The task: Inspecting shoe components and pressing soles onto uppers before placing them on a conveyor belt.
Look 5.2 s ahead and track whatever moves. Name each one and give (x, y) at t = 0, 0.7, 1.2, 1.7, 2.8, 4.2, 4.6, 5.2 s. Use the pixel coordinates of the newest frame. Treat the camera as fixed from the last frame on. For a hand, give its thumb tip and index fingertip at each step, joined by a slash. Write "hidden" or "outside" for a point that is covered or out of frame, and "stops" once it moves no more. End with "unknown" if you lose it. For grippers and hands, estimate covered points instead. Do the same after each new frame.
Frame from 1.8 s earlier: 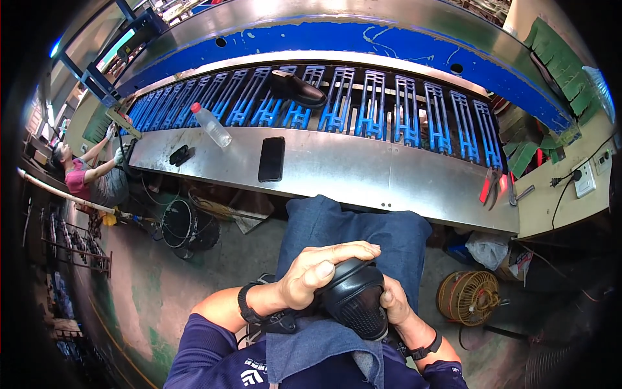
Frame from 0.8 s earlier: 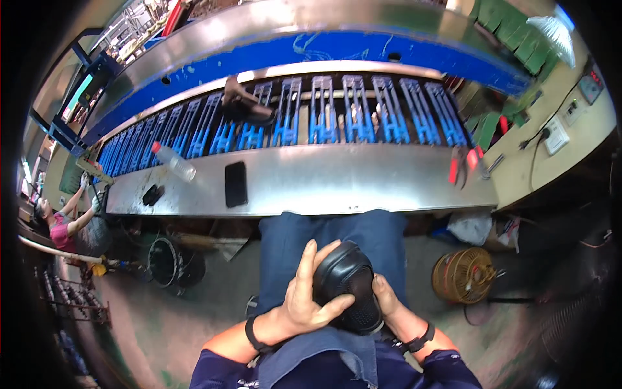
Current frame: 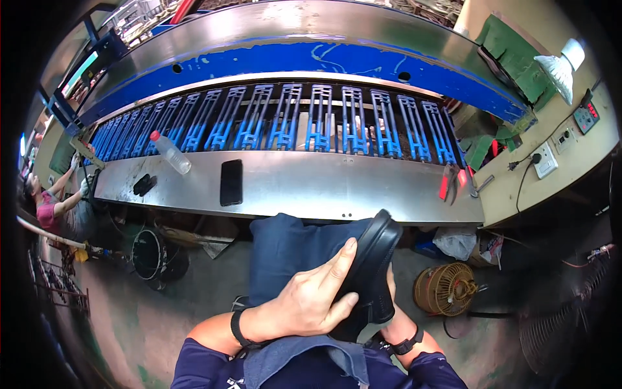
black loafer with sole on a green last: (369, 274) (292, 280) (303, 286) (301, 281) (339, 269) (345, 264) (345, 248) (349, 263)
left hand: (352, 294)/(350, 238) (276, 274)/(294, 231) (304, 266)/(282, 213) (282, 242)/(305, 231) (335, 340)/(337, 337) (341, 279)/(350, 236) (292, 216)/(283, 181) (356, 254)/(351, 217)
right hand: (392, 255)/(350, 245) (309, 278)/(306, 227) (324, 275)/(310, 239) (333, 329)/(335, 296) (364, 340)/(365, 331) (365, 271)/(343, 258) (397, 219)/(388, 195) (359, 251)/(364, 210)

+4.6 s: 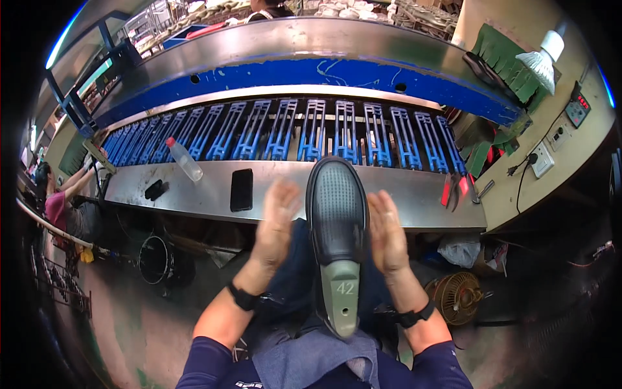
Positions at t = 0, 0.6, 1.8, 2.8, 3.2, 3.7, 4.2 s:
black loafer with sole on a green last: (337, 238) (344, 259) (337, 260) (316, 251) (370, 274) (377, 242) hidden
left hand: (288, 204)/(282, 178) (351, 250)/(346, 216) (331, 246)/(328, 231) (310, 239)/(314, 231) (342, 297)/(355, 256) (361, 268)/(365, 230) (283, 139)/(277, 139)
right hand: (386, 211)/(379, 192) (352, 246)/(359, 210) (351, 231)/(358, 211) (335, 261)/(345, 239) (410, 252)/(392, 249) (414, 214)/(389, 220) (458, 146)/(463, 144)

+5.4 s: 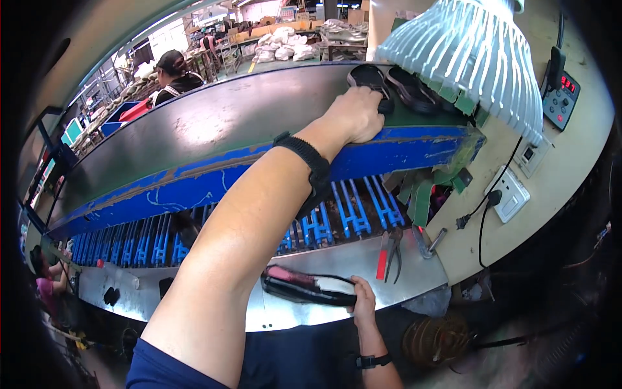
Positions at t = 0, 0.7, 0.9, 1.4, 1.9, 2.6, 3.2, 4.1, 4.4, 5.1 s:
black loafer upper on a green last: (309, 287) (289, 296) (273, 379) outside (278, 380) outside outside outside outside outside
black rubber sole: (370, 86) (200, 342) (204, 369) (216, 364) outside outside outside outside outside outside
left hand: (383, 116)/(375, 99) outside outside (182, 324)/(188, 322) (140, 349)/(172, 352) (146, 374)/(197, 375) outside outside outside outside/(201, 388)
right hand: (358, 283)/(351, 277) (292, 294)/(302, 279) (245, 352)/(256, 336) (286, 386)/(270, 380) (302, 372)/(272, 372) outside outside outside outside outside

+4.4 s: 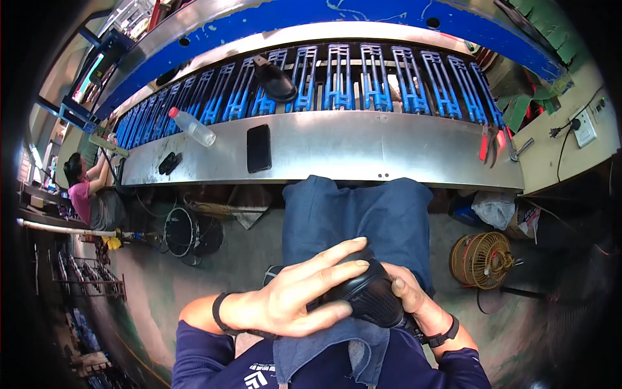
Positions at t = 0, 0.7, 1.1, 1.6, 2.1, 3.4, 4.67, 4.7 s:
black loafer upper on a green last: (367, 295) (394, 272) (414, 263) (421, 270) (417, 254) (324, 247) (370, 220) (371, 218)
black rubber sole: (342, 272) (376, 249) (402, 234) (411, 246) (404, 235) (346, 234) (370, 260) (370, 258)
left hand: (346, 310)/(362, 261) (390, 291)/(369, 222) (399, 279)/(406, 215) (395, 279)/(418, 224) (399, 293)/(397, 214) (302, 221)/(344, 220) (356, 310)/(359, 306) (357, 306)/(362, 301)
right hand: (390, 284)/(362, 272) (425, 258)/(383, 251) (434, 244)/(393, 235) (432, 244)/(397, 235) (439, 235)/(401, 225) (361, 275)/(362, 235) (377, 308)/(382, 303) (378, 305)/(383, 299)

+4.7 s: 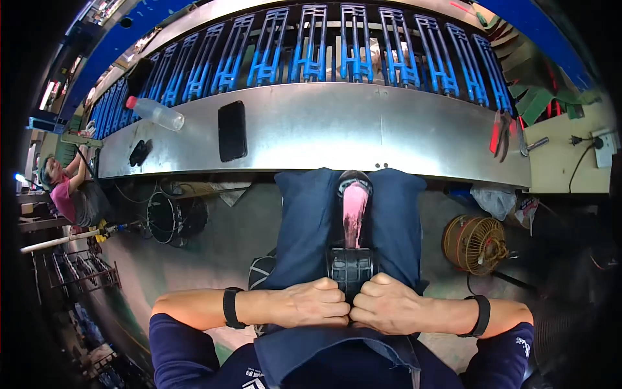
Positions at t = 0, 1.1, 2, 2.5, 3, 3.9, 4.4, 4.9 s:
black loafer upper on a green last: (354, 224) (361, 227) (342, 264) (356, 228) (361, 209) (347, 225) (351, 225) (351, 238)
left hand: (336, 324)/(341, 320) (349, 258)/(353, 229) (336, 282)/(318, 216) (364, 213)/(353, 168) (364, 190)/(349, 159) (288, 189)/(318, 169) (287, 177)/(329, 169) (358, 199)/(357, 164)
right hand: (359, 322)/(364, 317) (376, 234)/(357, 196) (343, 281)/(364, 197) (369, 202)/(378, 155) (368, 182)/(366, 153) (389, 192)/(369, 172) (397, 193)/(373, 171) (362, 211)/(373, 153)

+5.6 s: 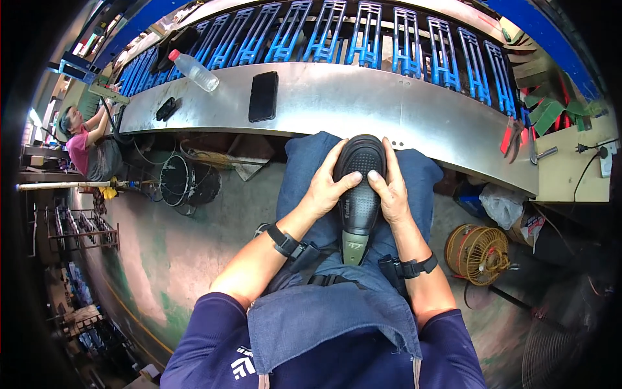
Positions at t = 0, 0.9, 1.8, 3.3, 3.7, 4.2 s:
black loafer upper on a green last: (360, 194) (382, 189) hidden hidden hidden hidden
black loafer upper on a green last: hidden hidden hidden (458, 137) (463, 191) (415, 230)
black rubber sole: hidden hidden hidden (558, 62) (308, 188) (288, 192)
left hand: (361, 175)/(348, 141) (345, 179)/(372, 192) (263, 46)/(261, 45) (521, 136)/(527, 116) (313, 199)/(304, 187) (255, 144)/(291, 121)
right hand: (369, 172)/(387, 139) (457, 229)/(444, 198) (505, 85)/(511, 86) (451, 143)/(471, 134) (482, 150)/(490, 137) (435, 230)/(412, 222)

